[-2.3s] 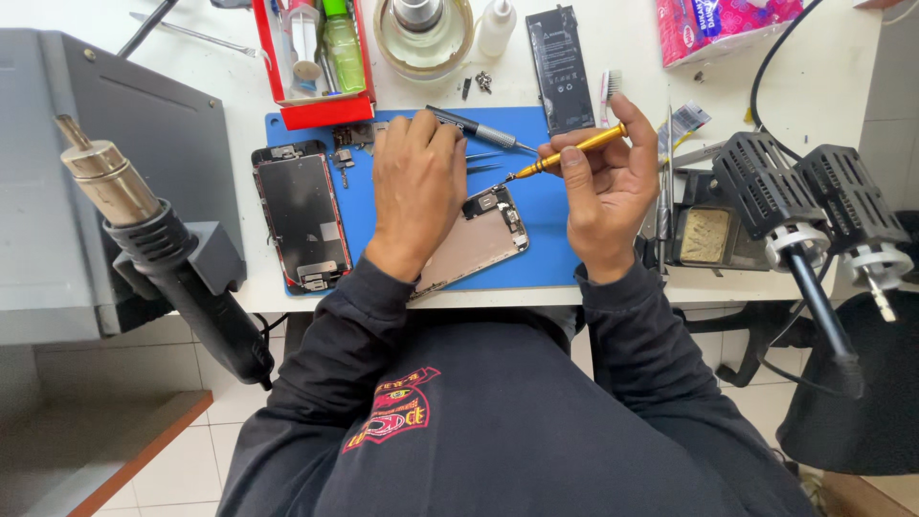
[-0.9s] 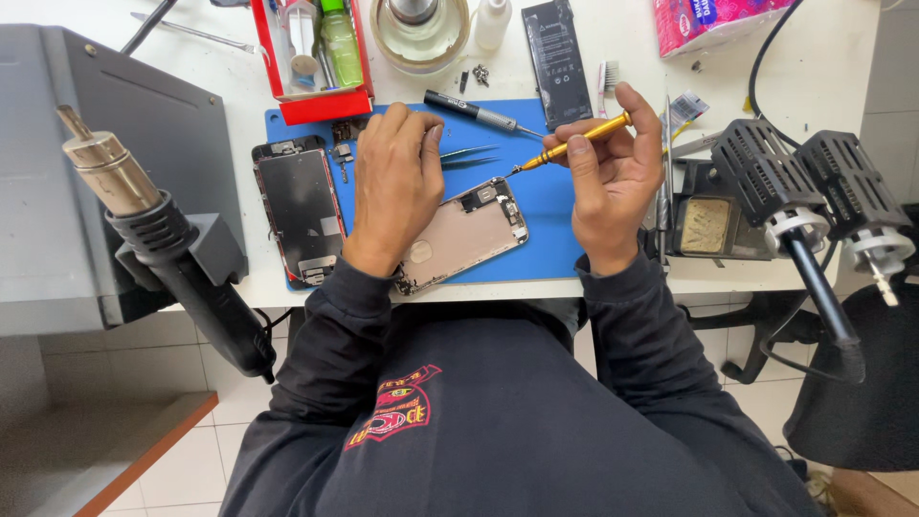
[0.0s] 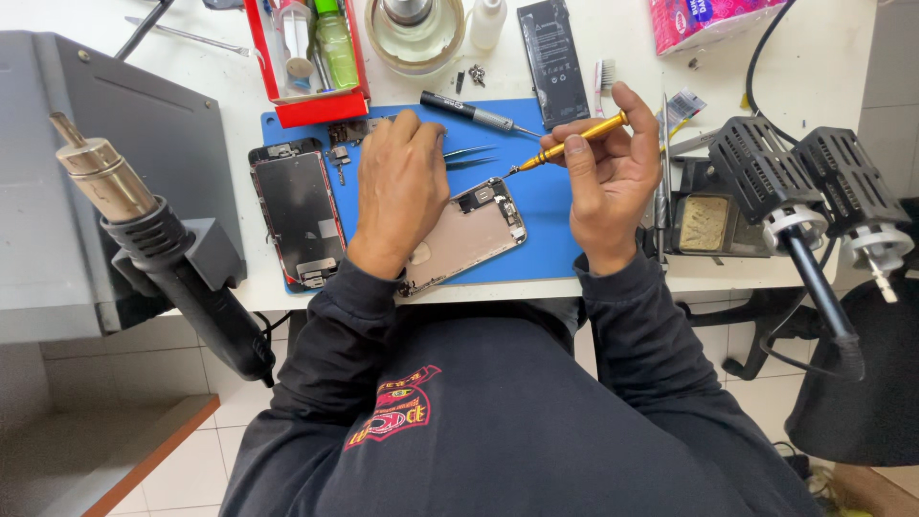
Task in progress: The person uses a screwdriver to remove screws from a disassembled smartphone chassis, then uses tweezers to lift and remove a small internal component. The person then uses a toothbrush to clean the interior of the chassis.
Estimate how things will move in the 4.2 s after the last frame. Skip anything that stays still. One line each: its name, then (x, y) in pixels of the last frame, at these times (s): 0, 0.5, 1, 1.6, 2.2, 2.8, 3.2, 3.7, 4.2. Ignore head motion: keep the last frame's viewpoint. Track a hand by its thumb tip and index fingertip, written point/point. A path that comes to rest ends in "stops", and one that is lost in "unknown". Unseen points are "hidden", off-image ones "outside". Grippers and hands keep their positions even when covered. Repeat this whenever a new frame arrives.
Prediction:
gold precision screwdriver: (570, 144) (570, 145) (569, 186) (564, 184) (563, 189) (562, 193) (559, 201) (561, 210) (553, 219)
left hand: (434, 143)/(436, 142) (430, 141)/(434, 142) (474, 193)/(475, 189) (490, 194)/(485, 213) (499, 200)/(490, 210) (499, 209)/(494, 204) (499, 212)/(497, 199) (510, 251)/(498, 197) (508, 246)/(502, 201)
right hand: (575, 136)/(613, 88) (577, 136)/(616, 89) (572, 180)/(607, 137) (573, 172)/(599, 133) (569, 178)/(593, 140) (567, 183)/(584, 154) (563, 193)/(581, 167) (564, 200)/(579, 173) (552, 213)/(566, 185)

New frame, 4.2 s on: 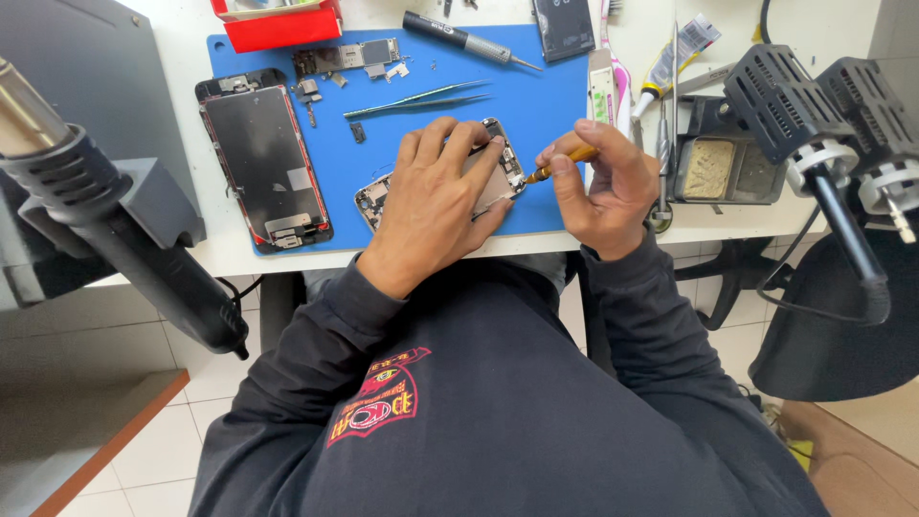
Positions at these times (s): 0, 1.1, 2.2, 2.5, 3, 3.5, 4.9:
gold precision screwdriver: (560, 164) (557, 179) (552, 182) (538, 188) (526, 194) (536, 192) (538, 183)
left hand: (504, 198)/(500, 145) (503, 199)/(499, 147) (503, 198)/(500, 146) (502, 198)/(500, 146) (525, 201)/(533, 166) (508, 211)/(501, 163) (504, 206)/(501, 184)
right hand: (559, 157)/(577, 124) (554, 177)/(564, 153) (546, 179)/(556, 165) (524, 196)/(527, 187) (534, 202)/(521, 181) (529, 207)/(531, 169) (528, 190)/(534, 155)

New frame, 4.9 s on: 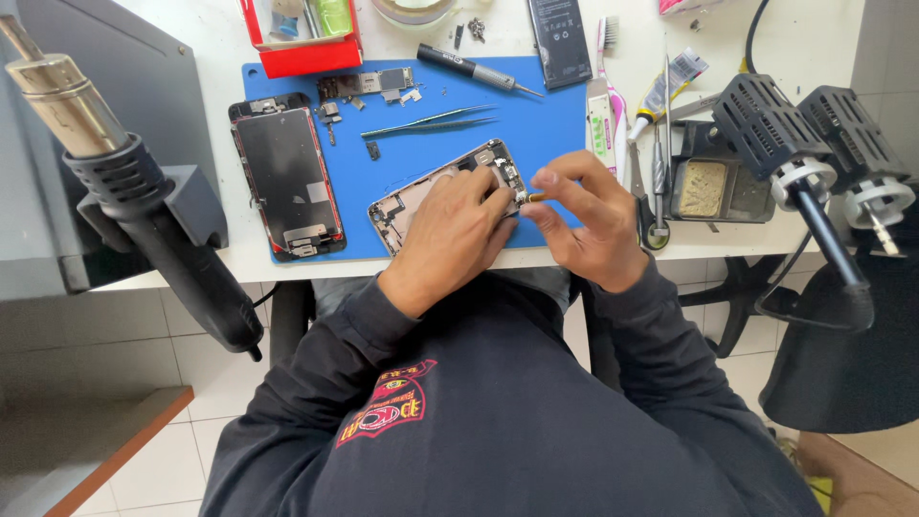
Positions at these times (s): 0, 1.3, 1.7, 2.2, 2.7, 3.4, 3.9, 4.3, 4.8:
gold precision screwdriver: (541, 195) (564, 178) (563, 179) (561, 180) (572, 171) (577, 110) (551, 74) (557, 75) (560, 74)
left hand: (510, 221)/(507, 200) (508, 218)/(505, 200) (508, 217)/(504, 199) (508, 213)/(505, 200) (510, 203)/(503, 198) (466, 135)/(458, 136) (429, 87)/(422, 89) (424, 84)/(424, 97) (417, 90)/(428, 83)
right hand: (532, 202)/(537, 169) (560, 179)/(591, 127) (559, 180)/(591, 129) (556, 182)/(587, 132) (572, 171)/(610, 119) (580, 104)/(636, 46) (550, 69)/(599, 10) (553, 71)/(605, 13) (557, 71)/(610, 11)

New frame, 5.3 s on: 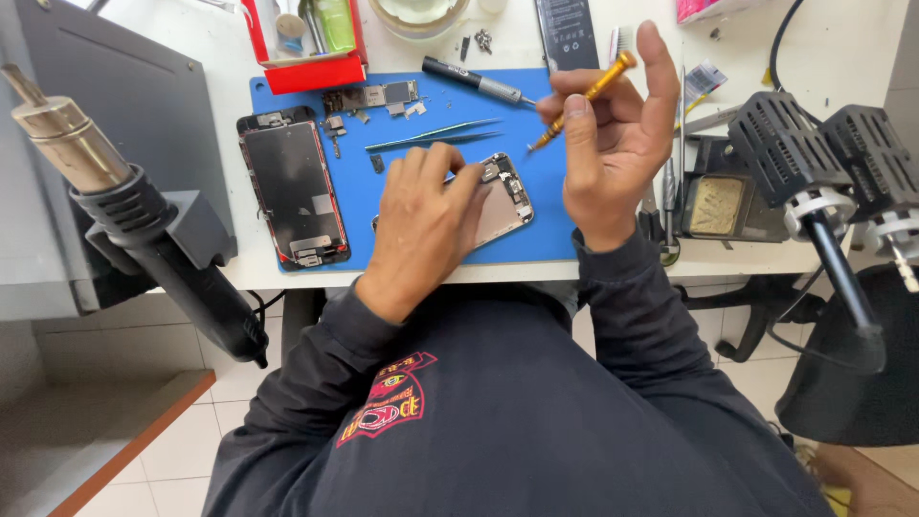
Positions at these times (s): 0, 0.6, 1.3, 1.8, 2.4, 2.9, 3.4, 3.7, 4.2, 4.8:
gold precision screwdriver: (582, 102) (544, 178) (530, 136) (489, 121) (485, 149) (515, 130) (550, 128) (550, 126) (560, 120) (557, 118)
rose-gold smartphone chassis: (459, 213) (461, 205) (461, 204) (455, 215) (462, 221) (465, 221) (479, 214) (488, 223) (507, 223) (508, 222)
left hand: (484, 184)/(469, 183) (476, 182)/(467, 160) (445, 150)/(453, 96) (419, 155)/(427, 101) (416, 158)/(436, 103) (410, 154)/(428, 99) (441, 148)/(430, 98) (479, 148)/(483, 130) stops
right hand: (579, 94)/(648, 29) (511, 207)/(532, 174) (498, 157)/(521, 148) (473, 141)/(482, 127) (479, 141)/(486, 128) (500, 135)/(501, 132) (520, 160)/(514, 115) (518, 159)/(510, 129) (525, 151)/(514, 122) (523, 152)/(512, 121)

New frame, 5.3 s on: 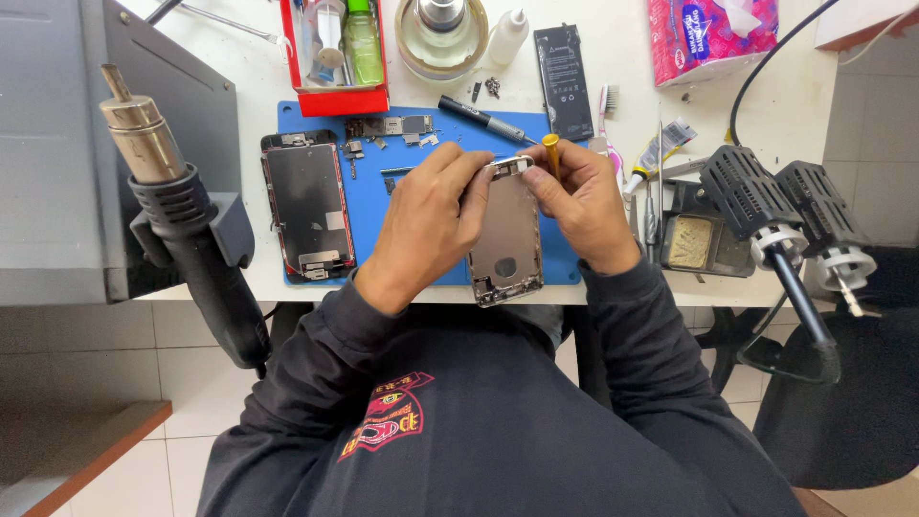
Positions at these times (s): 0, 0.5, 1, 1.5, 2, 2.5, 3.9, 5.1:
gold precision screwdriver: (553, 155) (548, 151) (537, 163) (512, 184) (500, 184) (490, 212) (506, 216) (506, 216)
rose-gold smartphone chassis: (504, 231) (498, 237) (488, 236) (488, 237) (479, 242) (448, 235) (468, 246) (461, 244)
teal metal tweezers: (399, 172) (399, 172) (399, 172) (399, 172) (399, 172) (399, 172) (565, 133) (540, 129)
left hand: (487, 168)/(494, 160) (478, 164)/(495, 166) (464, 159)/(483, 166) (467, 162)/(484, 165) (460, 165)/(477, 174) (401, 171)/(419, 175) (439, 171)/(457, 182) (430, 166)/(452, 179)
right hand: (526, 169)/(518, 157) (517, 158)/(515, 176) (502, 174)/(513, 148) (501, 172)/(502, 163) (496, 177)/(492, 176) (499, 212)/(492, 206) (520, 157)/(527, 150) (507, 147)/(508, 149)

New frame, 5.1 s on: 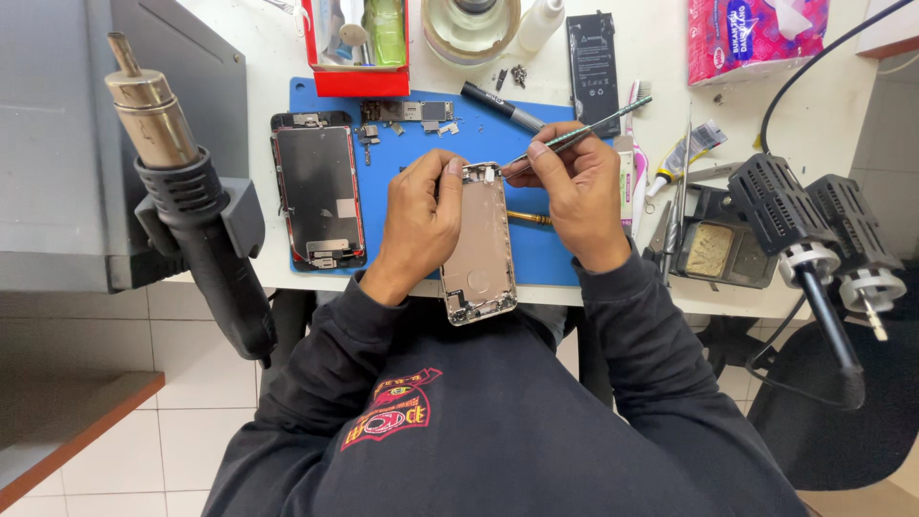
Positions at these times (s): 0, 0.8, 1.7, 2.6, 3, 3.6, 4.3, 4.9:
rose-gold smartphone chassis: (475, 243) (479, 241) (479, 238) (494, 243) (489, 251) stops
teal metal tweezers: (579, 134) (572, 139) (505, 180) (505, 171) (609, 135) (562, 196) (555, 199) (550, 199)
right hand: (531, 144)/(531, 146) (529, 151)/(529, 149) (484, 172)/(486, 155) (497, 161)/(500, 152) (614, 119)/(552, 126) (514, 182)/(519, 169) (509, 180)/(513, 176) (506, 180)/(510, 176)

